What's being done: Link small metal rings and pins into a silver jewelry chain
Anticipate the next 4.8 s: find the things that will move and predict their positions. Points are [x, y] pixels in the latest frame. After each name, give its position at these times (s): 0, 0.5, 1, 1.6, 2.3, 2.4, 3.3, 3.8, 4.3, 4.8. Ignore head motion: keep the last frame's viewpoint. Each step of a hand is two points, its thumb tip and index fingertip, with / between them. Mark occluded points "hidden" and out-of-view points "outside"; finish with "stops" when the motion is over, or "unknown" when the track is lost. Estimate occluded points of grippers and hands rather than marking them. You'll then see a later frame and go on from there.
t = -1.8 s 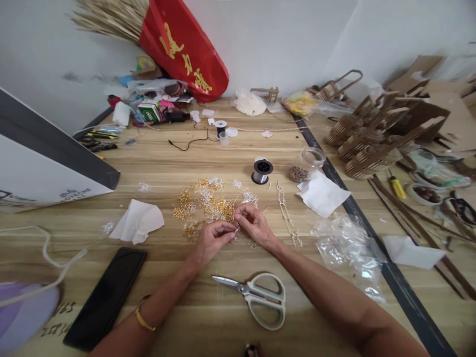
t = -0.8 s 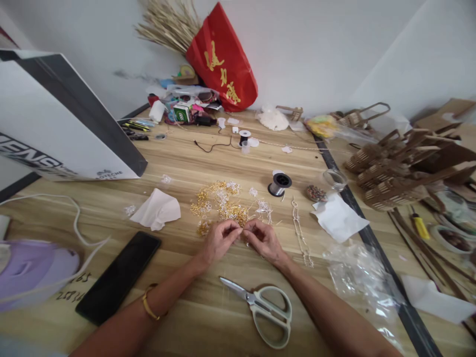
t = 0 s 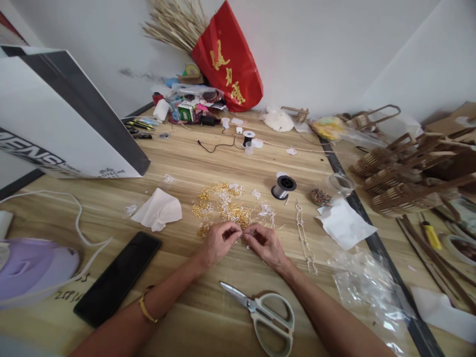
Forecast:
left hand: [241, 233]/[242, 235] [240, 232]/[241, 235] [236, 225]/[237, 229] [223, 216]/[229, 212] [225, 219]/[231, 215] [226, 220]/[232, 218] [228, 223]/[232, 222] [224, 217]/[227, 219] stops

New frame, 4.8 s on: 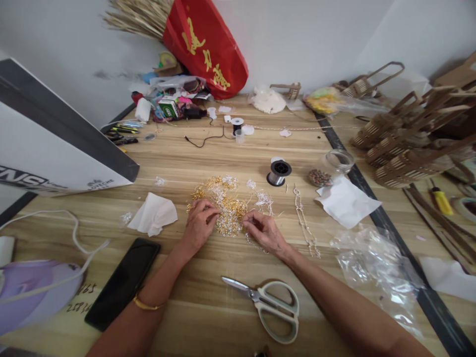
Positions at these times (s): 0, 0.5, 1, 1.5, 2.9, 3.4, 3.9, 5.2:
left hand: [218, 214]/[222, 213] [219, 216]/[223, 215] [221, 216]/[223, 218] [223, 216]/[224, 218] [216, 212]/[221, 207] [222, 216]/[223, 218] [221, 216]/[225, 213] [226, 221]/[231, 219]

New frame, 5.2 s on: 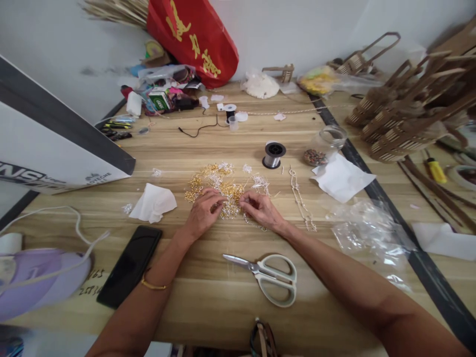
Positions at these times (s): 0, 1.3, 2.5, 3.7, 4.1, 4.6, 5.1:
left hand: [222, 203]/[228, 200] [223, 204]/[222, 204] [234, 206]/[233, 206] stops

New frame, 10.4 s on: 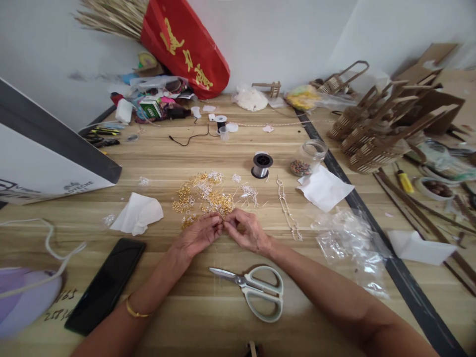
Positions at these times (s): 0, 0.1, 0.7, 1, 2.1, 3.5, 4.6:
left hand: [220, 220]/[218, 216] [221, 220]/[219, 216] [224, 224]/[223, 218] [223, 223]/[223, 217] [219, 217]/[219, 218] [220, 218]/[220, 218] [230, 230]/[227, 222]
right hand: [227, 225]/[226, 227] [227, 225]/[226, 226] [226, 224]/[226, 225] [227, 223]/[226, 223] [225, 220]/[225, 222] [221, 225]/[222, 226] [226, 215]/[228, 219]

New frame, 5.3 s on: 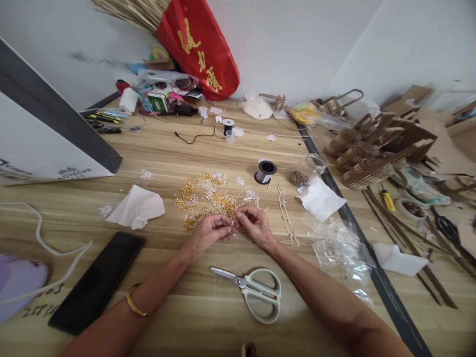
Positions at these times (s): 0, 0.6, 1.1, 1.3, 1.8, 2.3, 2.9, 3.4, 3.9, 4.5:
left hand: [236, 229]/[232, 226] [236, 225]/[233, 226] [236, 225]/[231, 226] [234, 222]/[229, 225] [232, 219]/[228, 223] [231, 218]/[227, 221] [230, 218]/[226, 222] [230, 221]/[228, 223] stops
right hand: [237, 215]/[236, 219] [235, 217]/[234, 220] [233, 219]/[231, 220] [236, 219]/[231, 218] [233, 226]/[230, 226] [232, 225]/[230, 226] [233, 222]/[229, 224] [232, 225]/[230, 225] [255, 195]/[245, 209] [234, 235]/[230, 222]

